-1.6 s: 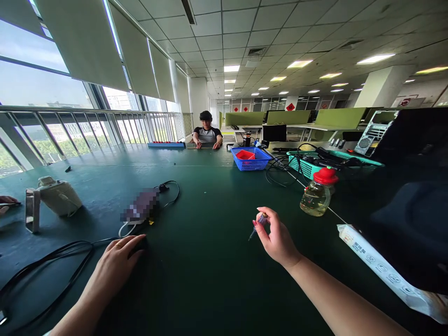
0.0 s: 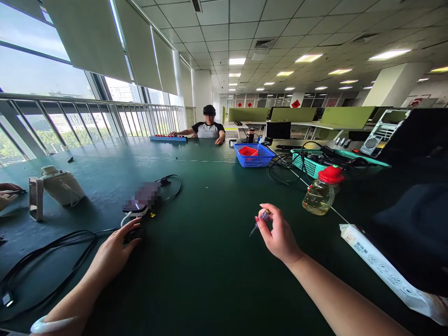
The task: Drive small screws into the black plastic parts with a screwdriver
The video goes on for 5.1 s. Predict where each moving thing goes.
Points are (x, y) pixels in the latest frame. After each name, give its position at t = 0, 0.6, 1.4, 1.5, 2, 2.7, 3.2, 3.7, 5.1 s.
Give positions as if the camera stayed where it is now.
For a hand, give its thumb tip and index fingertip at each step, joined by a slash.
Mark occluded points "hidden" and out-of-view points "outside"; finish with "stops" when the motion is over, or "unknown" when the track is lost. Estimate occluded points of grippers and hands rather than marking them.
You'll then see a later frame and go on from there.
clear-handled screwdriver: (261, 218) (261, 219) (260, 219) (260, 219) (261, 220) (260, 224) (261, 228) (253, 245) (242, 257)
black plastic housing: (134, 235) (135, 239) (154, 235) (174, 232) (243, 225) (237, 223) (232, 221) stops
left hand: (138, 236)/(138, 218) (137, 240)/(140, 223) (158, 239)/(160, 219) (175, 239)/(182, 217) (245, 233)/(252, 215) (242, 232)/(246, 212) (238, 233)/(238, 210) (238, 232)/(236, 220) (235, 231)/(234, 220)
right hand: (258, 218)/(260, 206) (258, 217)/(259, 206) (257, 218)/(257, 206) (256, 219)/(255, 208) (257, 222)/(256, 211) (254, 224)/(252, 226) (254, 227)/(253, 227) (249, 244)/(248, 249) (238, 263)/(241, 263)

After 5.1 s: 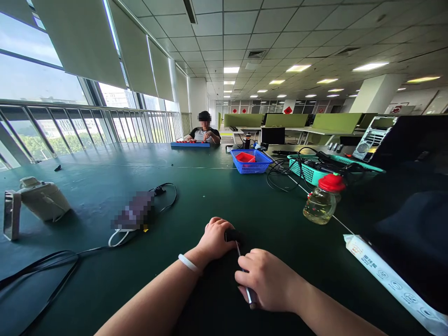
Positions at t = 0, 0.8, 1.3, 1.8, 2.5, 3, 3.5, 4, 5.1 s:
clear-handled screwdriver: (245, 277) (247, 269) (255, 267) (260, 260) (268, 240) (268, 228) stops
left hand: (236, 246)/(235, 232) (235, 245)/(235, 233) (237, 246)/(235, 233) (238, 246)/(235, 232) (238, 245)/(235, 232) (238, 246)/(236, 232) (239, 246)/(237, 232) (239, 245)/(238, 232) (242, 254)/(243, 238)
right hand: (241, 285)/(244, 284) (242, 271)/(245, 275) (245, 262)/(248, 267) (252, 254)/(252, 262) (257, 232)/(261, 245) (265, 222)/(265, 227) (264, 223)/(263, 227) (261, 226)/(260, 231) (266, 217)/(263, 226)

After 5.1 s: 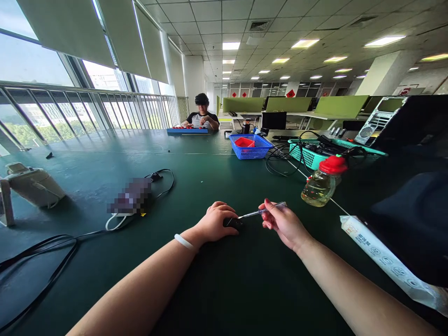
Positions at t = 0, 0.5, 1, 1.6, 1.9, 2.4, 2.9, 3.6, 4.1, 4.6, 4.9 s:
black plastic housing: (232, 223) (233, 224) (235, 230) (235, 233) stops
left hand: (238, 235)/(240, 221) (239, 235)/(240, 221) (240, 244)/(242, 228) (242, 250)/(244, 233) stops
right hand: (263, 199)/(260, 209) (264, 205)/(267, 211) (262, 203)/(273, 185) (266, 201)/(264, 189) (270, 200)/(269, 187) (271, 199)/(269, 187) (268, 200)/(266, 189) stops

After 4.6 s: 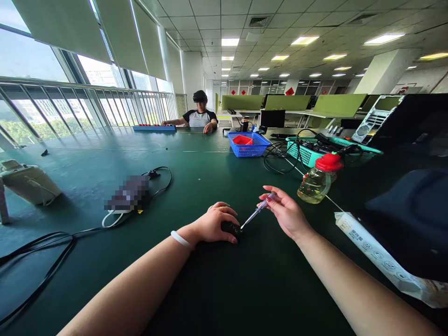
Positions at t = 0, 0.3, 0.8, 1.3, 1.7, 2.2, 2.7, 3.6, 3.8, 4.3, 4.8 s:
right hand: (264, 197)/(263, 188) (265, 197)/(263, 188) (264, 196)/(263, 186) (263, 196)/(264, 187) (264, 196)/(263, 187) (264, 198)/(263, 188) (263, 206)/(257, 194) (262, 196)/(263, 187) (262, 196)/(264, 187) (264, 198)/(263, 185) (260, 199)/(263, 187)

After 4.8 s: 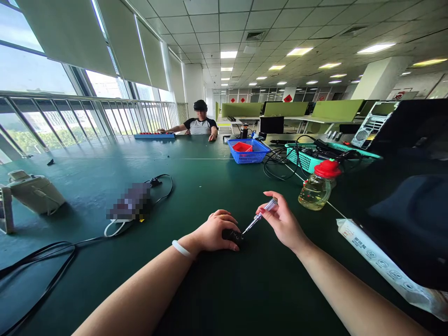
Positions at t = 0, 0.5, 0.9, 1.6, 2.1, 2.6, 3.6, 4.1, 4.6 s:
clear-handled screwdriver: (261, 214) (251, 235) (241, 234) (230, 269) (248, 260) (250, 257) (252, 253) stops
black plastic housing: (233, 236) (230, 225) stops
left hand: (239, 253)/(241, 236) (237, 235)/(232, 224) (236, 233)/(232, 224) (234, 234)/(231, 225) (236, 235)/(231, 225) stops
right hand: (261, 207)/(263, 194) (249, 235)/(245, 233) (247, 238)/(238, 240) (232, 267)/(228, 268) (232, 252)/(240, 261) (232, 250)/(241, 259) (237, 240)/(243, 249) (236, 241)/(244, 252) (237, 242)/(245, 253)

